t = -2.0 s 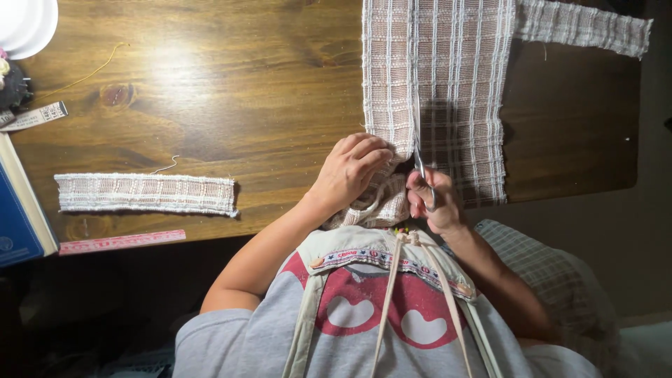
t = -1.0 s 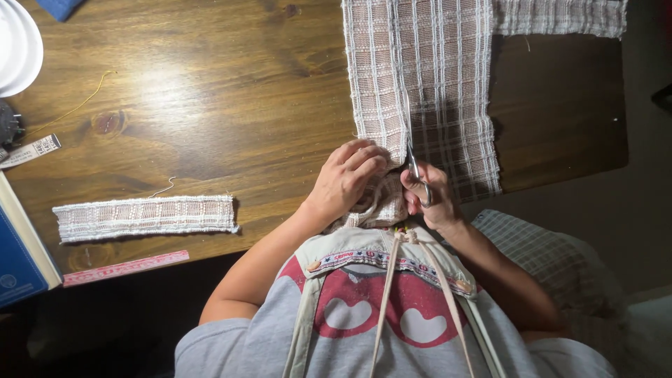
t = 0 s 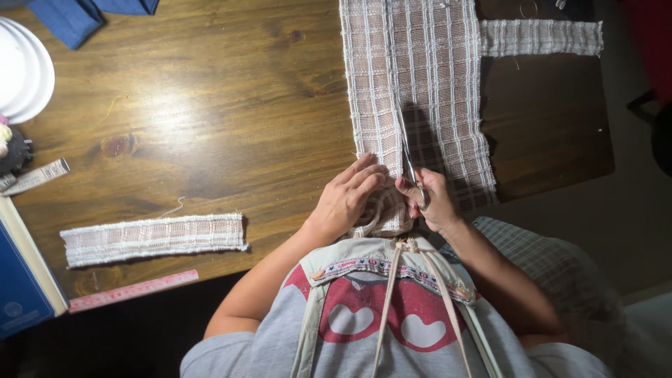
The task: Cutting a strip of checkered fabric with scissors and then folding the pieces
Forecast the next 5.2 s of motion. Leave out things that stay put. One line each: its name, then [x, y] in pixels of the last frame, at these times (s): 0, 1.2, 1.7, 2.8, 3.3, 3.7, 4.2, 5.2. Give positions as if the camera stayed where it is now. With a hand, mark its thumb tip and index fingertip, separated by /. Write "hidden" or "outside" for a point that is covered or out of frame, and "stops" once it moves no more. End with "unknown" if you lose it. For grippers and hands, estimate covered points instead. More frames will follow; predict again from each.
metal scissors: [411, 168] [399, 158] [395, 153] [392, 139] [394, 144] [393, 129] [392, 118] [391, 109]
long narrow checkered fabric strip: [376, 142] [364, 135] stops
left hand: [380, 183]/[383, 182] [365, 185]/[372, 174] [364, 180]/[382, 167] [367, 186]/[382, 176] [367, 186]/[382, 179] [366, 190]/[382, 182] [367, 194]/[383, 188] [370, 203]/[383, 196]
right hand: [395, 176]/[404, 185] [390, 169]/[394, 182] [385, 164]/[391, 177] [387, 142]/[383, 162] [380, 151]/[389, 161] [381, 135]/[386, 148] [381, 115]/[388, 136] [371, 116]/[394, 130]

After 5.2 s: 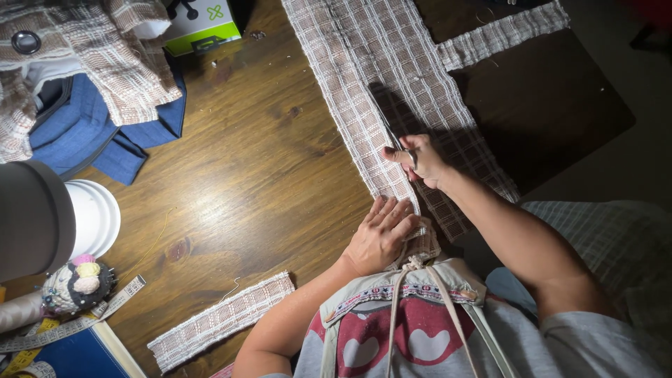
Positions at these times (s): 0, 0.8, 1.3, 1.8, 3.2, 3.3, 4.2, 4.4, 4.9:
metal scissors: [396, 141] [409, 179] [401, 163] [410, 168] [403, 158] [401, 160] [393, 144] [391, 140] [389, 136]
long narrow checkered fabric strip: [380, 168] [378, 157] [371, 149] [375, 165] [369, 154] stops
left hand: [407, 230]/[417, 220] [412, 215]/[374, 149] [407, 231]/[372, 149] [408, 232]/[372, 148] [405, 237]/[387, 156] [405, 237]/[387, 159] [404, 238]/[383, 168] stops
right hand: [380, 152]/[405, 158] [405, 199]/[416, 202] [394, 179]/[407, 187] [402, 176]/[406, 188] [392, 166]/[408, 178] [390, 171]/[407, 180] [381, 154]/[396, 159] [379, 147]/[398, 158] [373, 144]/[397, 154]

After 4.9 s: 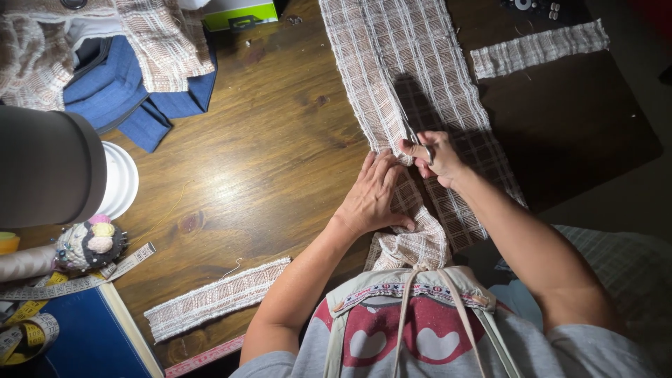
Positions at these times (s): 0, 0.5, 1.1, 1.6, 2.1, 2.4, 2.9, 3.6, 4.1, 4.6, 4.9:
metal scissors: [414, 134] [410, 128] [406, 118] [400, 111] [399, 121] [396, 111] [395, 120] [391, 113] [386, 100] [380, 85] [383, 95]
long narrow checkered fabric strip: [387, 147] [386, 147] [388, 152] [389, 160] [384, 165] [386, 171] [383, 173] [384, 178] [384, 185] stops
left hand: [414, 237]/[404, 170] [414, 238]/[402, 175] [414, 239]/[401, 183] [413, 235]/[395, 188] [411, 231]/[390, 196] [411, 227]/[392, 202] [406, 223]/[391, 206] [400, 229]/[393, 214] [397, 236]/[390, 222] [397, 242]/[386, 226] [398, 243]/[385, 227]
right hand: [396, 141]/[418, 154] [395, 135]/[415, 146] [392, 122]/[407, 137] [387, 112]/[398, 130] [386, 127]/[407, 140] [383, 116]/[398, 132] [379, 131]/[400, 140] [376, 122]/[399, 132] [371, 109]/[395, 122] [366, 88]/[381, 107] [368, 106]/[390, 112]

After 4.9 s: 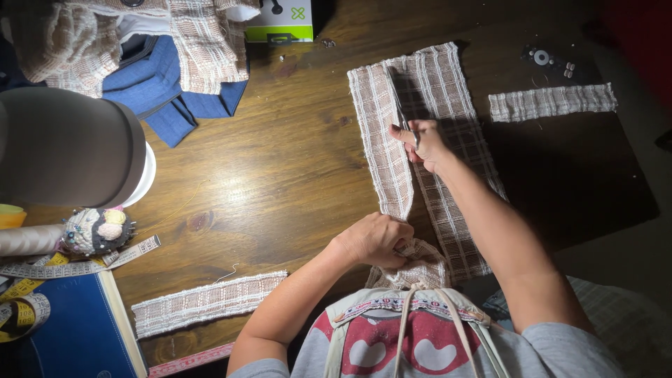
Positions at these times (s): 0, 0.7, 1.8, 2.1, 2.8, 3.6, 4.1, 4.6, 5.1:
metal scissors: [403, 119] [400, 107] [397, 95] [396, 95] [400, 98] [488, 128] [490, 128] [496, 126] [481, 107]
wide checkered fabric piece: [454, 147] [454, 147] [454, 147] [454, 147] [454, 147] [454, 147] [454, 147] [454, 147] [484, 205]
long narrow checkered fabric strip: [395, 205] [396, 208] [394, 210] [389, 212] [388, 216] [360, 219] [327, 84] [338, 40] [338, 40]
left hand: [402, 263]/[391, 246] [402, 268]/[391, 250] [401, 273]/[392, 255] [397, 275]/[390, 257] [392, 282]/[391, 261] [354, 236]/[352, 219] outside unknown
right hand: [388, 127]/[407, 136] [383, 110]/[402, 118] [381, 103]/[402, 114] [383, 102]/[399, 119] [380, 107]/[399, 117] [444, 140]/[461, 136] [441, 142]/[455, 140] [444, 144]/[453, 142] [442, 135]/[452, 127]

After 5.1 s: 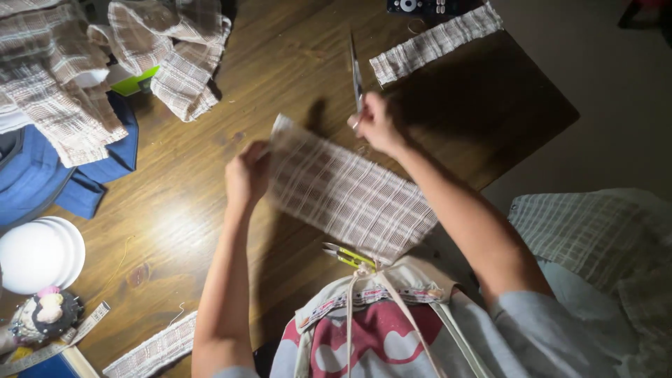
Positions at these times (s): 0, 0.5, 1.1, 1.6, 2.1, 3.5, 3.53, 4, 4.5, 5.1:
metal scissors: [357, 86] [376, 87] stops
wide checkered fabric piece: [352, 194] [325, 224] [281, 246] [263, 277] [353, 205] [258, 283] [260, 283] [255, 288] [248, 228] [280, 211]
left hand: [272, 155]/[270, 145] [267, 207]/[258, 201] [201, 234]/[192, 236] [115, 277]/[110, 290] [144, 314]/[132, 332] [195, 286]/[195, 285] [180, 285]/[176, 294] unknown
right hand: [349, 119]/[356, 107] [273, 195]/[270, 167] [319, 242]/[306, 216] [400, 261]/[406, 258] unknown

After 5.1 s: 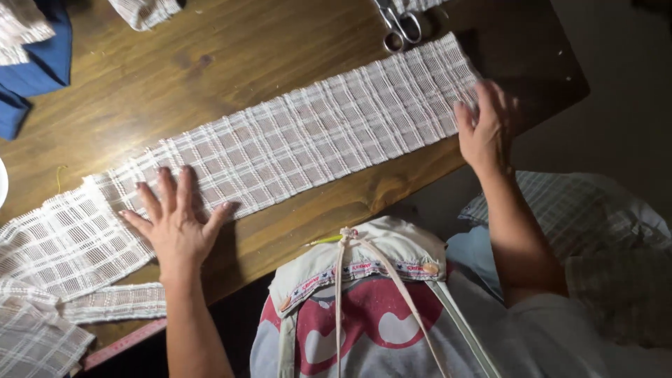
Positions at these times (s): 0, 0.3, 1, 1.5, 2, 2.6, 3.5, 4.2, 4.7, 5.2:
wide checkered fabric piece: [262, 158] [258, 165] [260, 169] [258, 168] [255, 170] [257, 170] [237, 168] [225, 158] stops
left hand: [231, 202]/[187, 166] [232, 222]/[202, 173] [334, 204]/[319, 141] [333, 198]/[317, 142] [361, 168]/[352, 119] [389, 187]/[398, 162] [324, 123]/[315, 129] [311, 115]/[292, 125] [403, 169]/[404, 123] [402, 165]/[405, 124]
right hand: [455, 106]/[470, 86] [448, 124]/[450, 99] [440, 82]/[447, 66] [444, 93]/[456, 87] [443, 82]/[451, 85] [451, 158]/[441, 134] [448, 100]/[451, 103] [434, 104]/[433, 92] [429, 104]/[426, 91] [415, 106]/[434, 91]

